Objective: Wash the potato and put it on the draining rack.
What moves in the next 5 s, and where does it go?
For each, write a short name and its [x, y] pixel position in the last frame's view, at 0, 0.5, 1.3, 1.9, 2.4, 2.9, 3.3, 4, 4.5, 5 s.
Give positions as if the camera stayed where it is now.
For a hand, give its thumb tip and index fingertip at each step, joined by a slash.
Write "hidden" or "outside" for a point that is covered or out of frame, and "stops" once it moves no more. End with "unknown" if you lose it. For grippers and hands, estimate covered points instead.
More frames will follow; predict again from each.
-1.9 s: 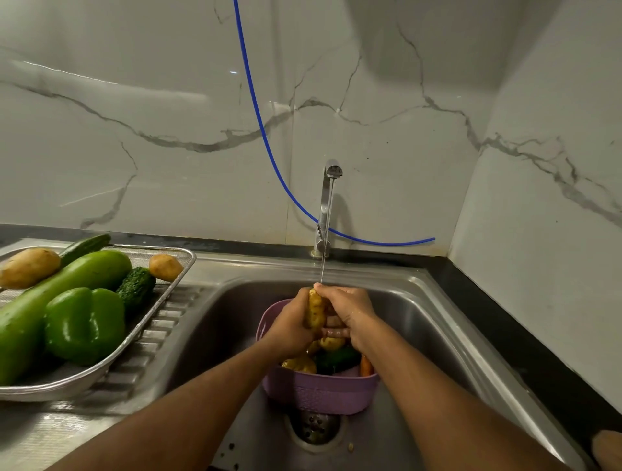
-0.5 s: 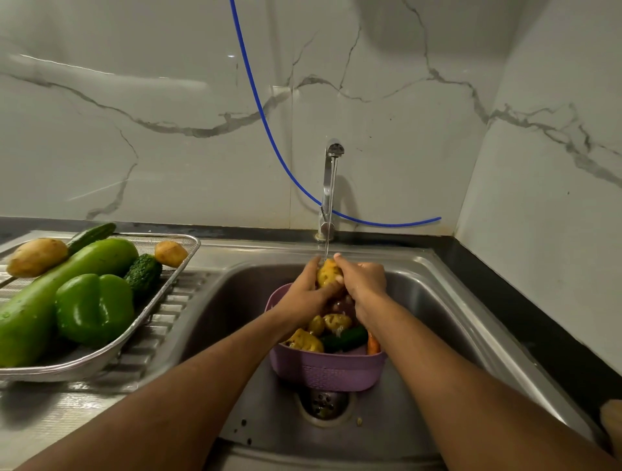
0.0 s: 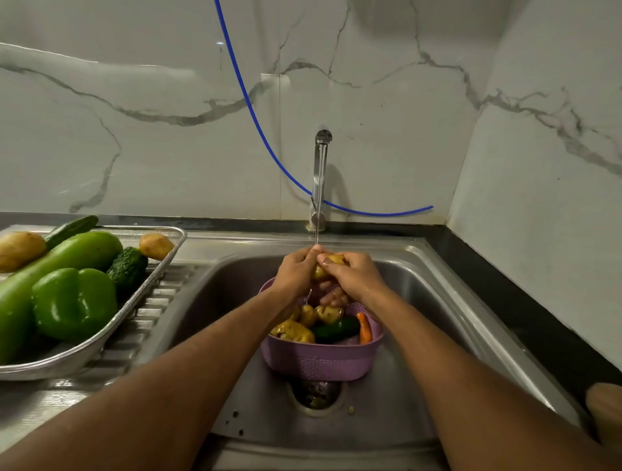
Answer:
oblong yellow potato: [328, 265] [328, 256] [329, 255] [326, 247] [327, 262] [327, 260] [321, 264] [324, 268] [314, 266] [316, 268]
left hand: [315, 246]/[330, 252] [317, 254]/[328, 248] [314, 257]/[329, 249] [313, 258]/[327, 244] [313, 251]/[327, 246] [318, 254]/[328, 245] [311, 246]/[319, 243] [320, 253]/[323, 251] [324, 256]/[327, 263] [320, 252]/[321, 266]
right hand: [320, 256]/[323, 262] [337, 254]/[332, 247] [331, 255]/[331, 245] [326, 250]/[330, 234] [319, 271]/[324, 258] [319, 272]/[324, 267] [315, 274]/[318, 271] [318, 274]/[317, 276] [317, 278]/[319, 283] [319, 289]/[316, 284]

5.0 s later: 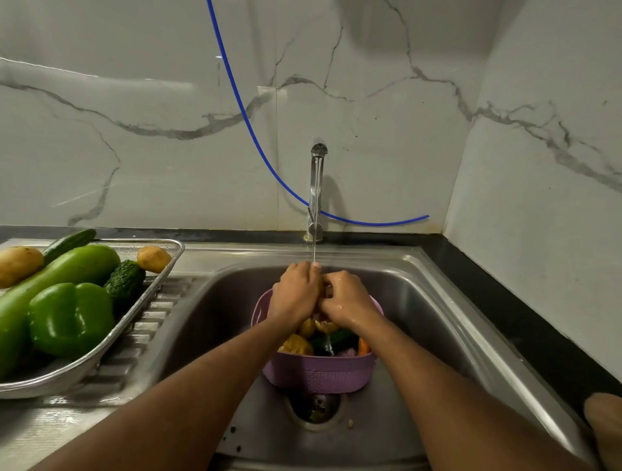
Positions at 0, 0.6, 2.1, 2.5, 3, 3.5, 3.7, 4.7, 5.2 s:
left hand: [317, 263]/[318, 276] [305, 265]/[311, 278] [321, 267]/[323, 284] [303, 265]/[324, 283] [297, 256]/[306, 267] [304, 257]/[318, 268] [300, 258]/[319, 270] [304, 258]/[322, 269] [293, 257]/[310, 274]
right hand: [317, 300]/[314, 295] [315, 262]/[314, 274] [316, 274]/[313, 280] [308, 270]/[301, 279] [303, 265]/[289, 276] [319, 268]/[304, 279] [312, 260]/[301, 272] [317, 264]/[319, 261] [308, 265]/[304, 257]

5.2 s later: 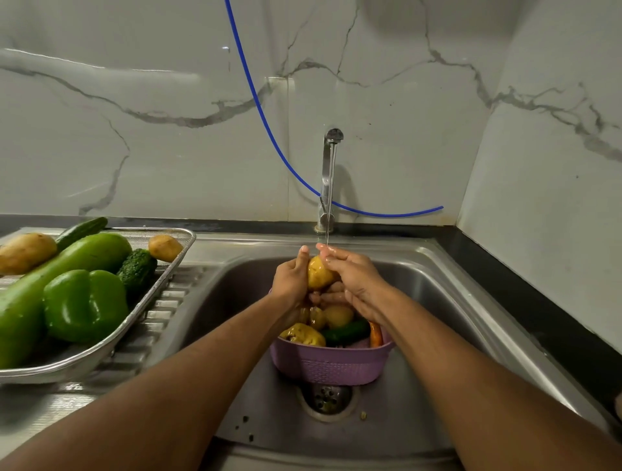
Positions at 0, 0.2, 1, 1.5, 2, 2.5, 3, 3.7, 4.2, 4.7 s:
oblong yellow potato: [320, 273] [319, 268] [331, 264] [328, 262] [322, 259] [318, 253] [318, 255] [314, 261] [335, 264] [335, 267]
left hand: [305, 247]/[322, 265] [295, 243]/[315, 264] [316, 248]/[329, 249] [328, 260]/[329, 257] [326, 262]/[323, 248] [323, 258]/[315, 241] [322, 257]/[314, 241] [317, 260]/[312, 252] [326, 265]/[330, 252] [328, 253]/[330, 259]
right hand: [320, 256]/[316, 248] [326, 258]/[320, 254] [333, 247]/[338, 256] [332, 248]/[332, 261] [329, 246]/[324, 255] [322, 237]/[321, 251] [321, 237]/[323, 255] [321, 247]/[323, 262] [343, 248]/[343, 261] [341, 249]/[340, 265]

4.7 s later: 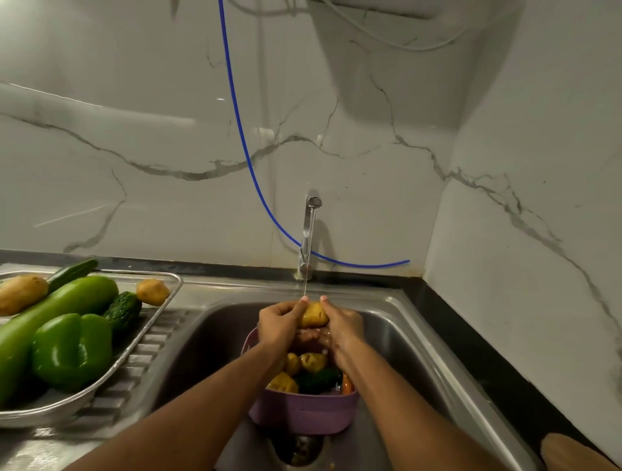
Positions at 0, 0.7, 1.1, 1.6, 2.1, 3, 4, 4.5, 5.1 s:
oblong yellow potato: [312, 315] [305, 314] [310, 313] [305, 312] [304, 322] hidden [240, 276] outside outside
left hand: [306, 301]/[308, 306] [291, 305]/[294, 312] [308, 318]/[306, 304] [293, 303]/[299, 319] [304, 322]/[295, 306] unknown
right hand: [318, 298]/[316, 312] [313, 300]/[311, 301] [321, 301]/[319, 306] [304, 301]/[305, 297] [306, 340]/[310, 313] [323, 317]/[333, 346] [327, 302]/[318, 317] [316, 328]/[313, 323] [314, 335]/[311, 328]

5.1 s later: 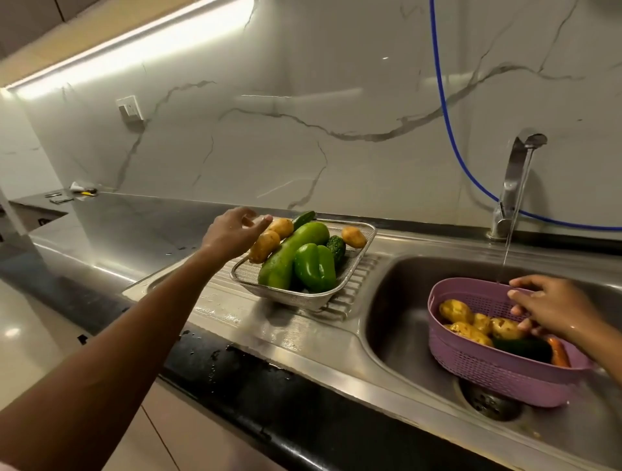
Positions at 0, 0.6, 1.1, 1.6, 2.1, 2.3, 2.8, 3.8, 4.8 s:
small round yellow potato: hidden hidden hidden hidden [529, 338] [511, 311] [513, 283] [500, 277] [502, 278]
left hand: [271, 217]/[257, 218] [511, 300]/[517, 289] [494, 355]/[518, 334] [502, 354]/[514, 325] [514, 339]/[508, 342] [511, 293]/[516, 309] [513, 288]/[517, 274] [508, 286]/[507, 264] [504, 286]/[499, 267]
right hand: [516, 297]/[512, 289] [531, 300]/[525, 304] [538, 348]/[532, 349] [512, 364]/[505, 340] [517, 324]/[508, 333] [517, 295]/[515, 304] [515, 273]/[518, 277] [501, 262]/[501, 261] [510, 268]/[502, 265]

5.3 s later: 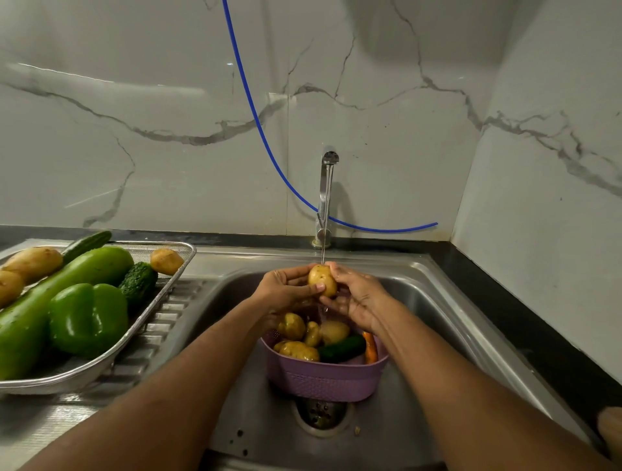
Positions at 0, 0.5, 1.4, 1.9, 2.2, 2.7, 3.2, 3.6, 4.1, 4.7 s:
small round yellow potato: [323, 281] [324, 284] [331, 280] [331, 276] [323, 279] [334, 274] [327, 282] [328, 289] [324, 286] [320, 282]
left hand: [323, 292]/[321, 273] [329, 286]/[323, 267] [321, 267]/[337, 275] [325, 259]/[335, 258] [322, 256]/[325, 267] [326, 261]/[335, 256] [322, 260]/[327, 263] [320, 265]/[329, 266] [301, 268]/[309, 268] [299, 258]/[316, 266]
right hand: [327, 270]/[323, 269] [326, 270]/[326, 273] [329, 268]/[328, 268] [331, 262]/[329, 264] [323, 265]/[325, 262] [335, 259]/[331, 262] [328, 264]/[326, 264] [327, 270]/[323, 269] [313, 268]/[308, 266] [317, 265]/[318, 264]

